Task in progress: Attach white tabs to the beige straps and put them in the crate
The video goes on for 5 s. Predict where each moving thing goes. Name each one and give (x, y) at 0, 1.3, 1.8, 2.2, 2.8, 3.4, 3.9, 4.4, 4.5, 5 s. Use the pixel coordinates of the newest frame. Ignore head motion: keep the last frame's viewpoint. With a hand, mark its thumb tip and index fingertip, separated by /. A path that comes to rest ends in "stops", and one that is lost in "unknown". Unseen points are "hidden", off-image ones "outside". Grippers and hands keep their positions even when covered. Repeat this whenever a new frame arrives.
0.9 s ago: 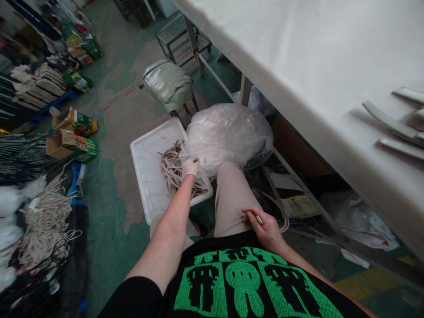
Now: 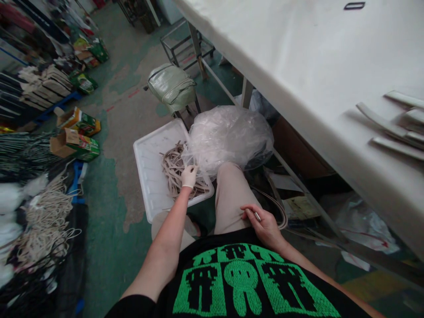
beige strap: (256, 216) (189, 210) (193, 214) (195, 217) (199, 222) (190, 221) (191, 221) (182, 213) (173, 208) (181, 216)
beige strap: (258, 217) (192, 209) (196, 214) (198, 217) (202, 222) (194, 216) (194, 215) (192, 202) (187, 198) (191, 204)
translucent white sleeve tab: (189, 163) (170, 219) (182, 228) (186, 235) (171, 219) (175, 214) (175, 214) (162, 204) (148, 199) (158, 211)
left hand: (196, 168)/(198, 169) (171, 228)/(179, 220) (188, 237)/(189, 232) (192, 246)/(192, 241) (167, 215)/(168, 216) (174, 210)/(175, 213) (177, 210)/(179, 212) (175, 207)/(177, 206) (177, 207)/(181, 204) (173, 208)/(175, 208)
right hand: (246, 209)/(241, 210) (181, 228)/(177, 210) (184, 256)/(178, 242) (185, 268)/(177, 246) (201, 242)/(208, 238) (195, 238)/(200, 235) (196, 234)/(200, 234) (197, 222)/(193, 214) (194, 220)/(187, 210) (194, 221)/(184, 209)

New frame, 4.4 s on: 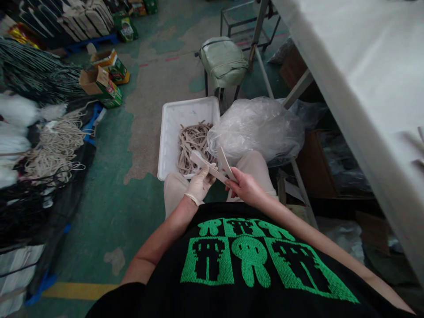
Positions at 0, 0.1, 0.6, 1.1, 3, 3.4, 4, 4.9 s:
beige strap: (213, 171) (207, 164) (211, 174) (213, 169) (198, 195) (220, 190) (229, 189) (232, 191)
beige strap: (226, 165) (224, 160) (226, 165) (220, 162) (214, 185) (239, 194) (274, 132) (248, 149)
translucent white sleeve tab: (197, 158) (188, 149) (191, 163) (205, 165) (203, 182) (214, 179) (228, 156) (223, 194)
left hand: (208, 164)/(209, 165) (211, 164)/(213, 165) (205, 165)/(205, 166) (215, 167)/(212, 171) (217, 170)/(219, 170) (210, 165)/(217, 169) (219, 181)/(217, 186) (239, 175)/(238, 165)
right hand: (226, 182)/(223, 176) (225, 179)/(219, 170) (224, 180)/(217, 169) (225, 178)/(220, 167) (224, 179)/(215, 178) (231, 201)/(227, 203) (259, 141)/(250, 148) (239, 161)/(233, 162)

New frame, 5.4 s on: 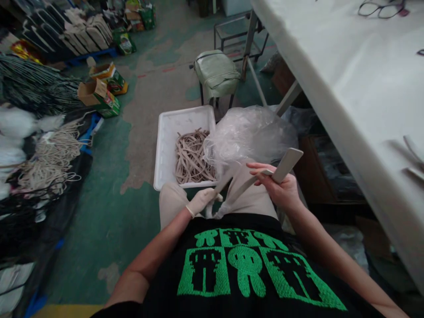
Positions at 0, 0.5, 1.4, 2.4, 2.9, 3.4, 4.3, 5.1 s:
beige strap: (232, 196) (204, 164) hidden hidden hidden hidden hidden hidden
beige strap: (285, 167) (233, 196) (266, 175) (239, 139) (249, 107) (244, 135) (218, 187) (253, 188)
translucent white sleeve tab: hidden hidden (238, 162) (224, 164) (223, 160) (204, 171) stops
right hand: (256, 175)/(249, 176) (234, 198)/(224, 187) (257, 178)/(245, 180) (227, 152)/(228, 155) (228, 125)/(229, 128) (233, 137)/(230, 153) (211, 194)/(215, 210) (219, 181)/(212, 167)

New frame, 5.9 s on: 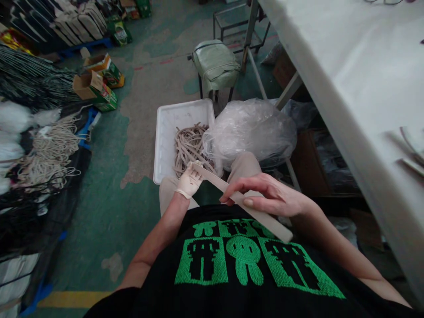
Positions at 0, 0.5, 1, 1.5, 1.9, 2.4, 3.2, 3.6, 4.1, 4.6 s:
beige strap: (242, 201) (253, 207) (234, 197) (242, 229) (228, 195) (220, 179) (221, 210) (231, 208) (234, 204) (235, 191)
translucent white sleeve tab: (197, 166) (202, 167) (204, 166) (211, 177) (215, 174) (212, 180) (214, 147) (232, 173) (229, 177) (232, 180)
left hand: (192, 165)/(194, 162) (197, 165)/(202, 161) (207, 170)/(214, 167) (209, 172)/(216, 170) (212, 173)/(221, 174) (208, 171)/(225, 188) (214, 174)/(218, 170) (225, 189)/(228, 187) (231, 175)/(234, 176) (240, 172)/(243, 177)
right hand: (241, 201)/(226, 200) (258, 224)/(238, 213) (237, 205)/(227, 203) (248, 231)/(231, 226) (230, 196)/(222, 195) (225, 175)/(217, 176) (245, 157)/(236, 161) (253, 138)/(240, 137) (247, 148)/(235, 148) (241, 157)/(236, 146)

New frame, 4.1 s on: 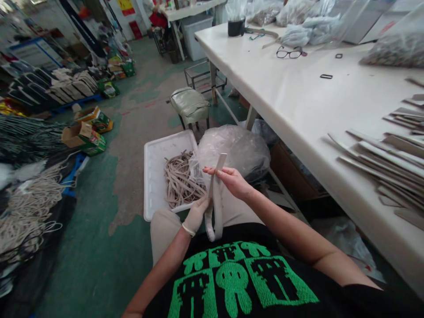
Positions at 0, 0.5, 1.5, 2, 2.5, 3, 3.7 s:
beige strap: (215, 225) (214, 212) (218, 201) (192, 178) hidden hidden hidden
translucent white sleeve tab: (209, 199) (212, 201) (196, 217) hidden hidden hidden hidden
left hand: (212, 197)/(216, 196) (218, 193)/(223, 196) (191, 202)/(196, 204) (167, 166)/(164, 164) (213, 177)/(213, 168) (215, 162)/(214, 158) (216, 174)/(219, 170)
right hand: (216, 171)/(208, 172) (215, 179)/(210, 170) (243, 165)/(238, 169) (217, 205)/(210, 193) (223, 200)/(220, 200) (230, 195)/(226, 194) (234, 190)/(231, 187)

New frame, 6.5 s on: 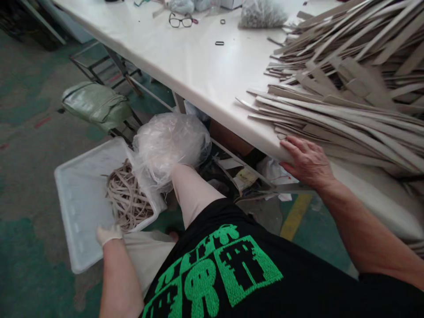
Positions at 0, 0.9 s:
left hand: (112, 209)/(132, 213) (155, 188)/(148, 184)
right hand: (280, 160)/(281, 142) (291, 161)/(278, 142)

